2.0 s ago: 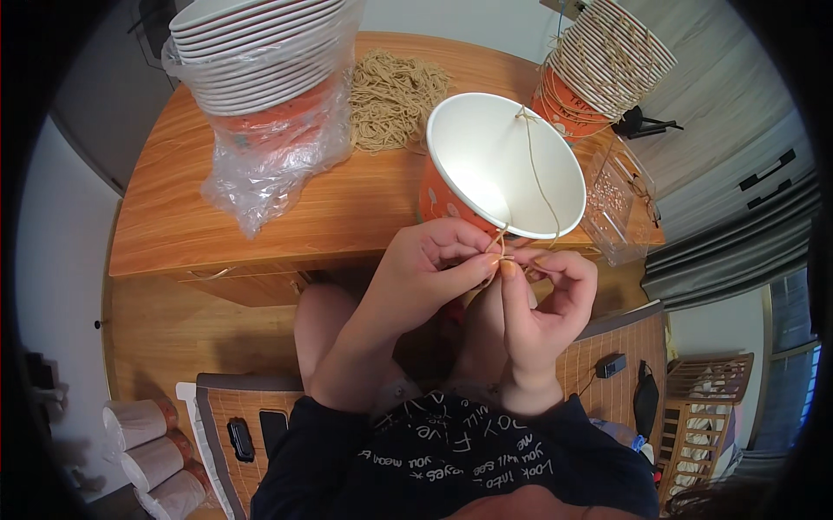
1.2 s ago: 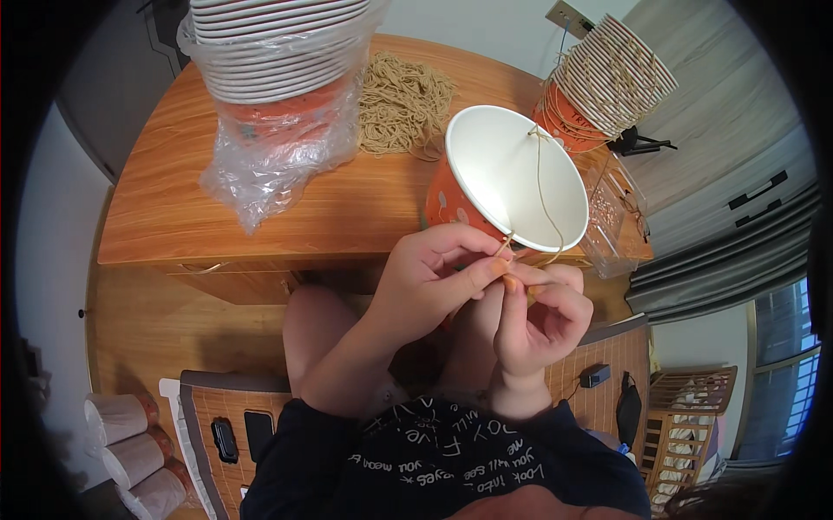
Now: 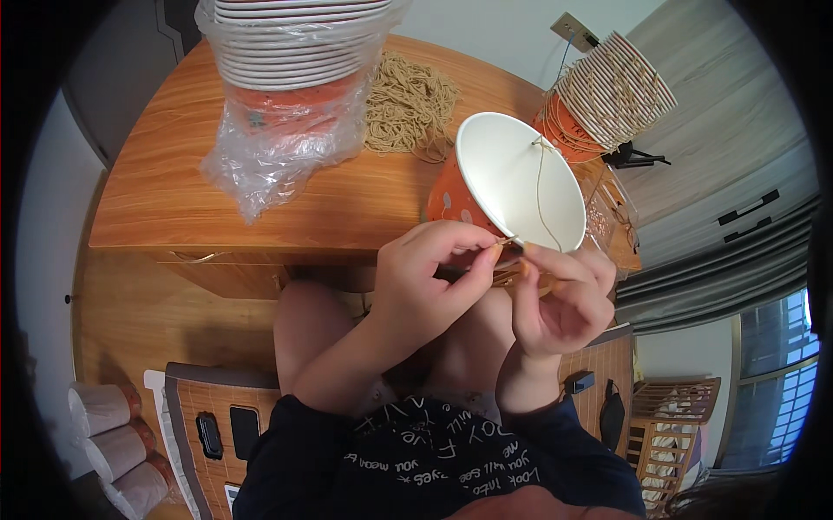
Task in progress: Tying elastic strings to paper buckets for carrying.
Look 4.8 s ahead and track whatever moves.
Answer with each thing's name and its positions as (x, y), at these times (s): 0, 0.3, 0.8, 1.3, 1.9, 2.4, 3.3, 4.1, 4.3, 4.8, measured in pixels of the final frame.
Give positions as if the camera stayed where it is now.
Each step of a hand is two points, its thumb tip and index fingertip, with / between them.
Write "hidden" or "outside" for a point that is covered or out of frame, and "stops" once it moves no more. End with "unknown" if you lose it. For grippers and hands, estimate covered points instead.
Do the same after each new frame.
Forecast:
tan elastic string: (549, 230) (545, 227) (545, 226) (544, 226) (544, 226) (545, 227) (545, 229) (541, 236) (527, 241) (530, 238)
left hand: (489, 252)/(486, 239) (487, 256)/(486, 242) (487, 264)/(491, 247) (483, 250)/(493, 238) (491, 254)/(496, 244) (487, 256)/(492, 248) (495, 261)/(495, 257) (496, 263)/(515, 248) stops
right hand: (514, 259)/(539, 282) (493, 259)/(518, 269) (501, 256)/(527, 273) (509, 248)/(545, 271) (512, 252)/(546, 275) (506, 257)/(531, 274) (519, 262)/(555, 280) (504, 281)/(532, 326) (519, 284)/(550, 317) (509, 289)/(552, 314)

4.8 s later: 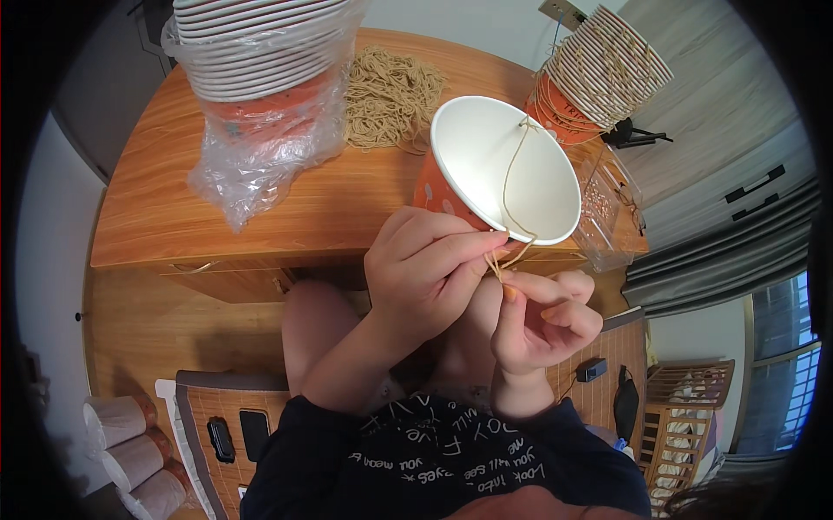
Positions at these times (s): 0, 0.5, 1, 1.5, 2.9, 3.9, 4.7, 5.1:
orange and white paper bucket: (498, 174) (502, 173) (504, 176) (509, 174) outside (614, 35) (629, 40) (618, 38)
tan elastic string: (519, 227) (512, 223) (519, 224) (543, 235) (711, 40) (618, 55) hidden hidden
left hand: (482, 247)/(496, 236) (484, 263)/(508, 256) (482, 279)/(495, 277) (473, 239)/(479, 239) outside (621, 24)/(589, 29) (665, 82)/(663, 69) (653, 67)/(645, 62)
right hand: (502, 282)/(547, 307) (512, 282)/(554, 311) (506, 276)/(522, 303) (545, 300)/(583, 329) (497, 236)/(515, 212) (474, 244)/(477, 239) (474, 252)/(477, 247) (471, 254)/(474, 247)

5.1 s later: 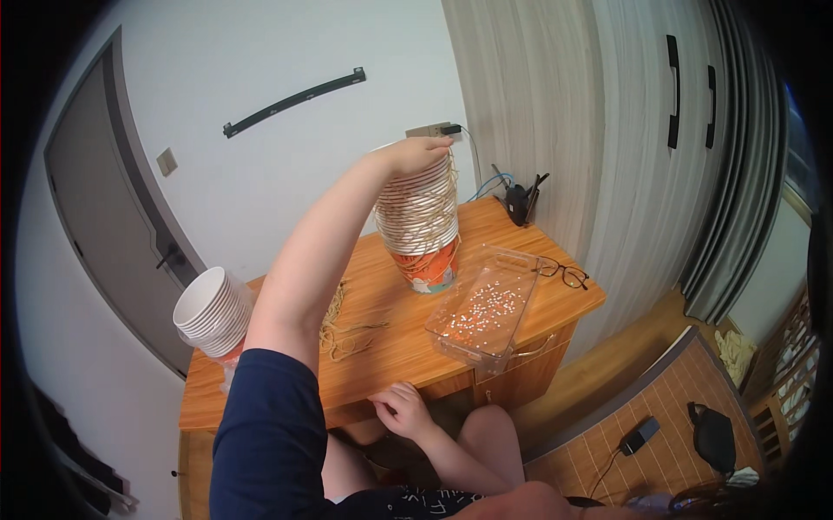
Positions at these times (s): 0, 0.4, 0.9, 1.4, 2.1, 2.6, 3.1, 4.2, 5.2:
orange and white paper bucket: (200, 296) (200, 296) (200, 296) (200, 296) (200, 296) (207, 291) (204, 283) (339, 369) (326, 352)
tan elastic string: (349, 350) (349, 350) (349, 350) (349, 350) (349, 350) (349, 350) (360, 348) (513, 451) (336, 438)
left hand: (445, 149)/(451, 143) (460, 355)/(510, 409) (291, 487)/outside (253, 506)/outside (235, 415)/(280, 418) (209, 310)/(212, 307) (208, 309)/(200, 298) (329, 408)/(325, 394) (337, 419)/(343, 428)
right hand: (377, 403)/(374, 398) (383, 402)/(379, 396) (383, 402)/(378, 401) (379, 396)/(376, 396) (385, 397)/(380, 397) (377, 359)/(379, 354) (366, 340)/(375, 336) (587, 427)/(594, 416) (391, 403)/(387, 375)

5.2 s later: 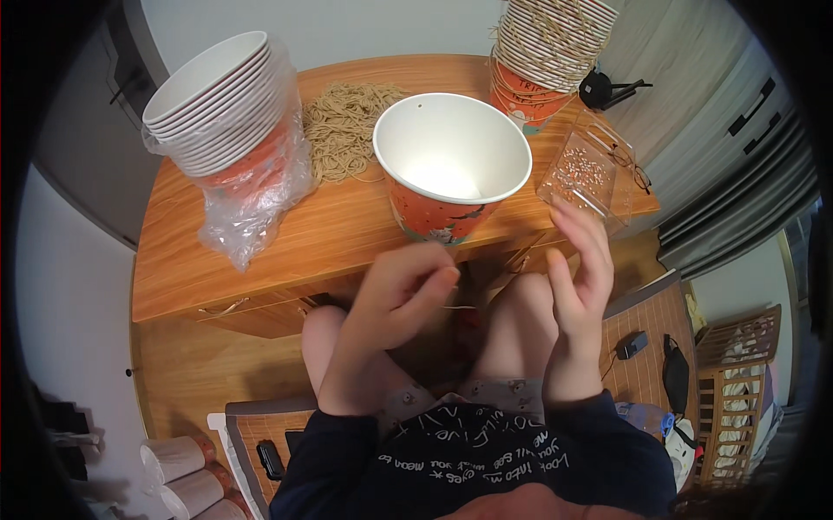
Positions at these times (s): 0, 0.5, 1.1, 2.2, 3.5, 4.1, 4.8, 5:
tan elastic string: (458, 307) (396, 304) (399, 300) (412, 279) (479, 276) (467, 231) (453, 223) (453, 223)
left hand: (458, 276)/(455, 290) (460, 247)/(393, 162) (452, 234)/(386, 162) (411, 231)/(386, 172) (482, 287)/(478, 298) (475, 254)/(467, 258) (466, 243)/(457, 251) (469, 238)/(458, 244)
right hand: (546, 255)/(551, 216) (503, 215)/(493, 205) (501, 214)/(494, 205) (623, 171)/(628, 157) (493, 285)/(501, 273) (525, 213)/(522, 191) (506, 225)/(504, 205) (497, 227)/(486, 207)

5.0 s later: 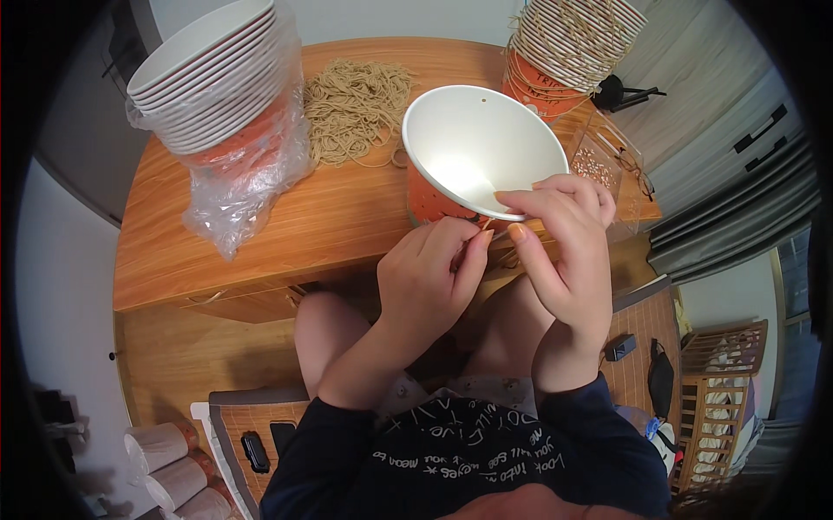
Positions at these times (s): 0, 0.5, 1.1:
tan elastic string: (487, 226) (488, 220) (480, 246)
left hand: (483, 236)/(471, 242) (484, 240)/(469, 236) (472, 243)/(492, 244)
right hand: (517, 229)/(508, 206) (520, 226)/(521, 182) (460, 321)/(470, 286)

